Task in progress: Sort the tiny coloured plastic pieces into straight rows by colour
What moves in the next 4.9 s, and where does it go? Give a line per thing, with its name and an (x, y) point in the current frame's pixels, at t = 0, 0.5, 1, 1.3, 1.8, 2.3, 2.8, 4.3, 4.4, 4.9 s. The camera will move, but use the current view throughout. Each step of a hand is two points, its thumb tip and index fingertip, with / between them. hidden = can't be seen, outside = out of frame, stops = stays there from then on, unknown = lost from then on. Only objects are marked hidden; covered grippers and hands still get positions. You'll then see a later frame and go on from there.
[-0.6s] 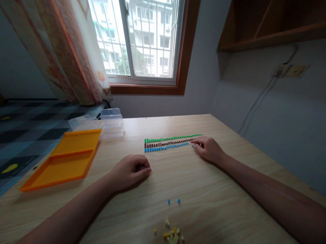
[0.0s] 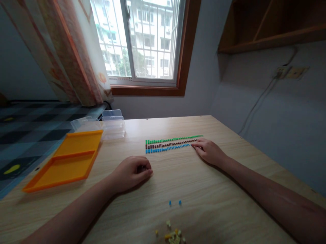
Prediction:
tiny blue plastic piece: (170, 203) (170, 203) (170, 203) (170, 203) (170, 203) (170, 203) hidden (193, 144) stops
right hand: (195, 147)/(191, 148) (194, 146)/(190, 146) (192, 154)/(185, 154) (181, 198)/(174, 201) (184, 184)/(181, 188) (192, 162)/(189, 164) (192, 164)/(191, 168) (194, 144)/(193, 145) stops

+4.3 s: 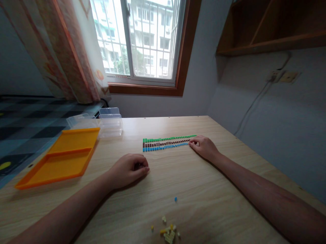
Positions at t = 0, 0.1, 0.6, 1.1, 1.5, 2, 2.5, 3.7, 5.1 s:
right hand: (190, 143)/(189, 144) (190, 143)/(190, 145) (192, 144)/(189, 144) (191, 144)/(188, 145) (191, 145)/(188, 145) (190, 144)/(188, 145) (182, 180)/(180, 181) (189, 178)/(187, 180) (196, 158)/(195, 160)

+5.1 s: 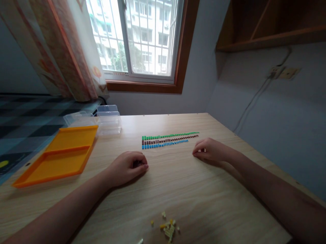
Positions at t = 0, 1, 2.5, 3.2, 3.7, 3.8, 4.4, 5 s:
left hand: (148, 167)/(143, 171) (148, 166)/(144, 171) (140, 221)/(135, 217) (138, 223)/(136, 225) (143, 204)/(135, 209) (148, 199)/(136, 205) (164, 223)/(145, 216) (154, 210)/(140, 199)
right hand: (195, 155)/(194, 157) (191, 140)/(188, 141) (166, 199)/(166, 200) (172, 205)/(170, 204) (177, 226)/(173, 225) (176, 223)/(172, 223) (178, 227)/(170, 231) (179, 225)/(169, 229)

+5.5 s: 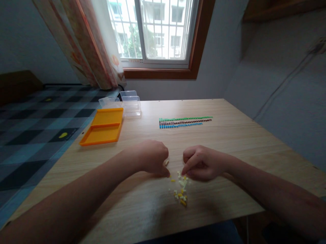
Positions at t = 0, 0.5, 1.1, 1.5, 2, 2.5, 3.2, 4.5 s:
left hand: (168, 175)/(160, 165) (176, 171)/(165, 164) (180, 176)/(169, 168) (175, 158)/(165, 156) (175, 170)/(165, 167) (180, 181)/(169, 174) (179, 178)/(170, 173) (179, 167)/(169, 165)
right hand: (189, 175)/(181, 177) (190, 175)/(183, 179) (198, 178)/(188, 184) (190, 168)/(183, 170) (195, 177)/(186, 182) (199, 178)/(191, 184) (199, 184)/(189, 191) (192, 166)/(185, 170)

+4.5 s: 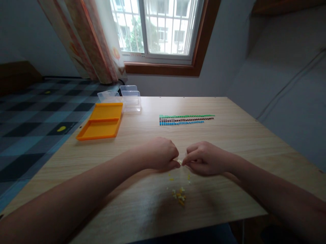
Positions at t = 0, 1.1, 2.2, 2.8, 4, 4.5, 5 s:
left hand: (178, 165)/(168, 163) (167, 188)/(157, 176) (168, 186)/(159, 178) (161, 180)/(157, 174) (176, 193)/(162, 181) (177, 196)/(167, 182) (177, 197)/(166, 183)
right hand: (192, 165)/(184, 169) (198, 184)/(193, 181) (190, 193)/(184, 195) (183, 174)/(182, 177) (192, 179)/(186, 183) (187, 203)/(188, 204) (187, 199)/(184, 201)

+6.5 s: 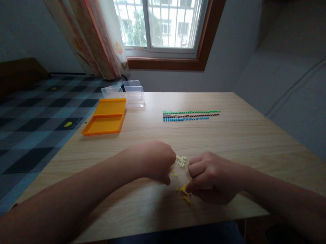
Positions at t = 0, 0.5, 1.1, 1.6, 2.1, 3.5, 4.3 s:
left hand: (167, 182)/(163, 169) (170, 167)/(162, 161) (164, 152)/(158, 154) (170, 154)/(165, 154) (175, 167)/(165, 156) (172, 158)/(165, 151) (173, 144)/(168, 143)
right hand: (196, 194)/(191, 196) (199, 192)/(197, 195) (189, 155)/(186, 153) (181, 165)/(179, 160) (183, 161)/(184, 155) (181, 159)/(179, 157) (179, 141)/(178, 144)

